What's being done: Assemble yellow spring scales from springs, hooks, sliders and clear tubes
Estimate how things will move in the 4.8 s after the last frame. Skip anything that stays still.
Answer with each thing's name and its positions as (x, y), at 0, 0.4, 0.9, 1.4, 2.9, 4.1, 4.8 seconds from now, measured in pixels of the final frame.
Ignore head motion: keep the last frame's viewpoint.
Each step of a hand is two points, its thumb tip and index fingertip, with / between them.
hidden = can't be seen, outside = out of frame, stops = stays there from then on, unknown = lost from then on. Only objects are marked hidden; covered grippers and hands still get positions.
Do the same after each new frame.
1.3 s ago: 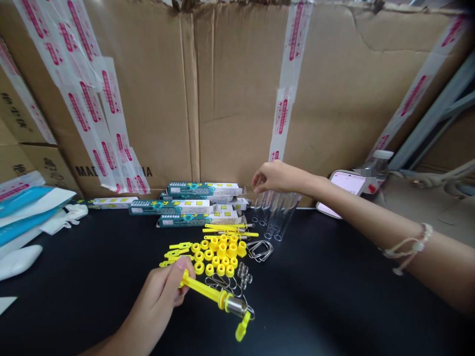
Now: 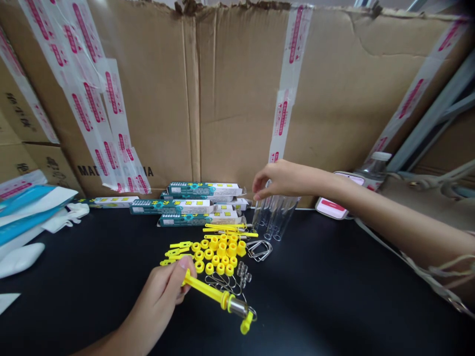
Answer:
yellow scale rod with metal end: (209, 291) (208, 276) (217, 266) (235, 271) (237, 311) hidden hidden
flat yellow tab: (247, 322) (245, 297) (255, 296) (277, 266) hidden (275, 306) (279, 311)
round yellow cap: (186, 278) (184, 269) (189, 264) (210, 277) (222, 314) (235, 344) outside
metal hook: hidden hidden hidden hidden (211, 335) outside outside
left hand: (193, 257)/(190, 289) (187, 252)/(189, 279) (200, 263)/(200, 269) (208, 278)/(212, 277) (213, 304)/(216, 313) (225, 316)/(221, 342) (239, 324)/outside
right hand: (255, 197)/(255, 195) (267, 150)/(266, 174) (247, 272)/(245, 280) (268, 270)/(257, 262) (242, 329)/(241, 304) outside/(234, 339) outside

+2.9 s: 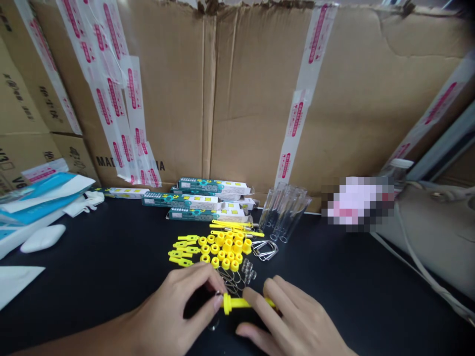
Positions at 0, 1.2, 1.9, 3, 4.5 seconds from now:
flat yellow tab: hidden (280, 302) (283, 307) (287, 301) (306, 290)
round yellow cap: (226, 304) (239, 333) (240, 351) (244, 354) (260, 299)
metal hook: (215, 322) (234, 345) outside (216, 297) (227, 285)
left hand: (219, 294)/(221, 303) (231, 306)/(225, 330) (244, 314)/(224, 343) (216, 260)/(203, 290) (224, 286)/(232, 275)
right hand: (246, 319)/(245, 297) outside/(237, 329) outside outside (253, 297)/(252, 298)

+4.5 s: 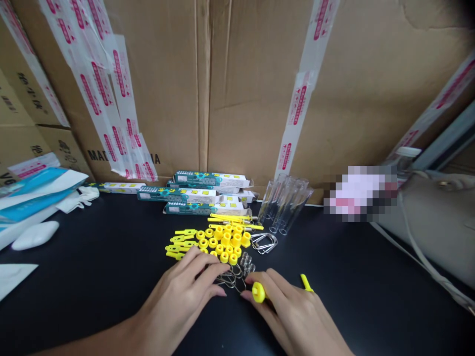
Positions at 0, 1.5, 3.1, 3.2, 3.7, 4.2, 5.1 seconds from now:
yellow scale rod with metal end: hidden hidden (234, 290) (233, 283) (226, 281) (224, 282) (221, 310)
flat yellow tab: (307, 284) (304, 284) hidden hidden (274, 285) (265, 279) (247, 306)
round yellow cap: (258, 293) (252, 301) hidden hidden hidden hidden hidden
left hand: (221, 281)/(230, 270) (216, 282)/(226, 278) (210, 282)/(217, 300) (206, 275)/(215, 289) (223, 283)/(211, 294) (216, 285)/(224, 290) (227, 314)/(230, 315)

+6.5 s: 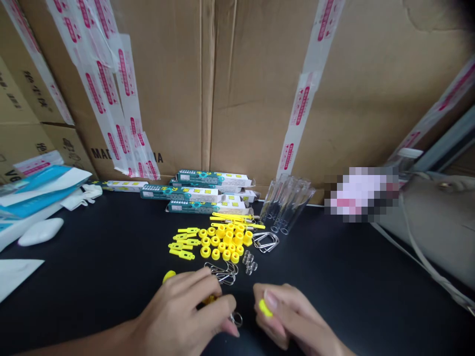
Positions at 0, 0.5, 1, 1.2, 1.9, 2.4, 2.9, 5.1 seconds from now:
yellow scale rod with metal end: (210, 299) hidden hidden hidden (191, 287) (217, 276) (212, 213) (226, 218)
flat yellow tab: (265, 308) (244, 264) (188, 212) (188, 220) (189, 227) stops
round yellow cap: (169, 277) (167, 284) (168, 285) (168, 285) hidden hidden hidden (235, 216)
left hand: (235, 308)/(228, 318) (238, 328)/(228, 325) (236, 326)/(224, 326) (236, 327)/(223, 327) (206, 294)/(227, 312) (205, 266)/(204, 283) (179, 207)/(183, 206) unknown
right hand: (260, 288)/(280, 334) (247, 268)/(232, 272) (191, 213)/(188, 213) (182, 219)/(184, 214) (197, 204)/(185, 206) (234, 280)/(227, 285) (220, 209)/(221, 210) unknown

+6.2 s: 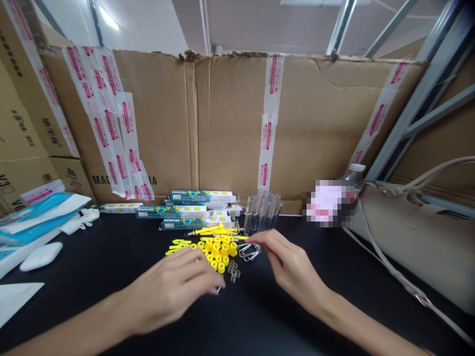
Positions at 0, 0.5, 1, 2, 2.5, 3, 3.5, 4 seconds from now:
yellow scale rod with metal end: (209, 231) (209, 231) (209, 231) (209, 231) (209, 231) (203, 223) (188, 215) (192, 238)
round yellow cap: (220, 229) (220, 229) (220, 229) (220, 229) (220, 229) (209, 219) (194, 198) (204, 218)
left hand: (212, 286)/(224, 290) (196, 276)/(193, 286) (196, 290)/(187, 309) (185, 235)/(182, 249) (214, 228)/(215, 218) (212, 224)/(215, 217) (196, 207)/(198, 195) (205, 222)/(207, 216)
right hand: (266, 247)/(247, 246) (263, 255)/(253, 269) (244, 275)/(261, 296) (250, 258)/(251, 270) (259, 258)/(240, 253) (253, 259)/(240, 252) (252, 257)/(239, 251) (250, 256)/(240, 250)

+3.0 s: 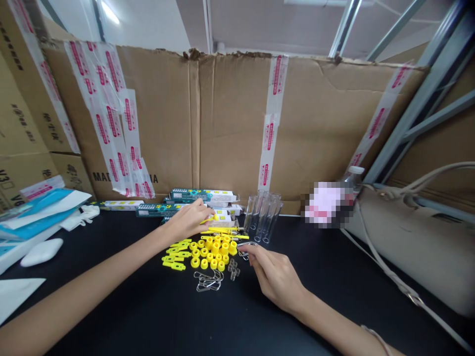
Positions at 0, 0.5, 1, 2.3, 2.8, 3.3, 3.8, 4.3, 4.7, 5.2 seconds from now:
yellow scale rod with metal end: (206, 222) (193, 214) (197, 236) (219, 245) (218, 262) (233, 233) (232, 238) (230, 238) (229, 240) (227, 236)
round yellow cap: (211, 218) (197, 196) (206, 217) (203, 242) (205, 260) (175, 217) (189, 240) (194, 246) stops
left hand: (213, 223)/(216, 216) (199, 205)/(201, 194) (207, 221)/(209, 215) (206, 247)/(205, 241) (205, 258)/(207, 266) (181, 217)/(179, 223) (193, 242)/(197, 239) (198, 227)/(204, 229) (204, 233)/(203, 231) (202, 231)/(202, 235)
right hand: (254, 257)/(241, 250) (253, 256)/(240, 250) (251, 255)/(241, 249) (238, 252)/(232, 253) (236, 261)/(237, 277) (257, 237)/(253, 240) (254, 240)/(250, 243) (254, 242)/(248, 246) (253, 245)/(248, 248) (249, 242)/(245, 245)

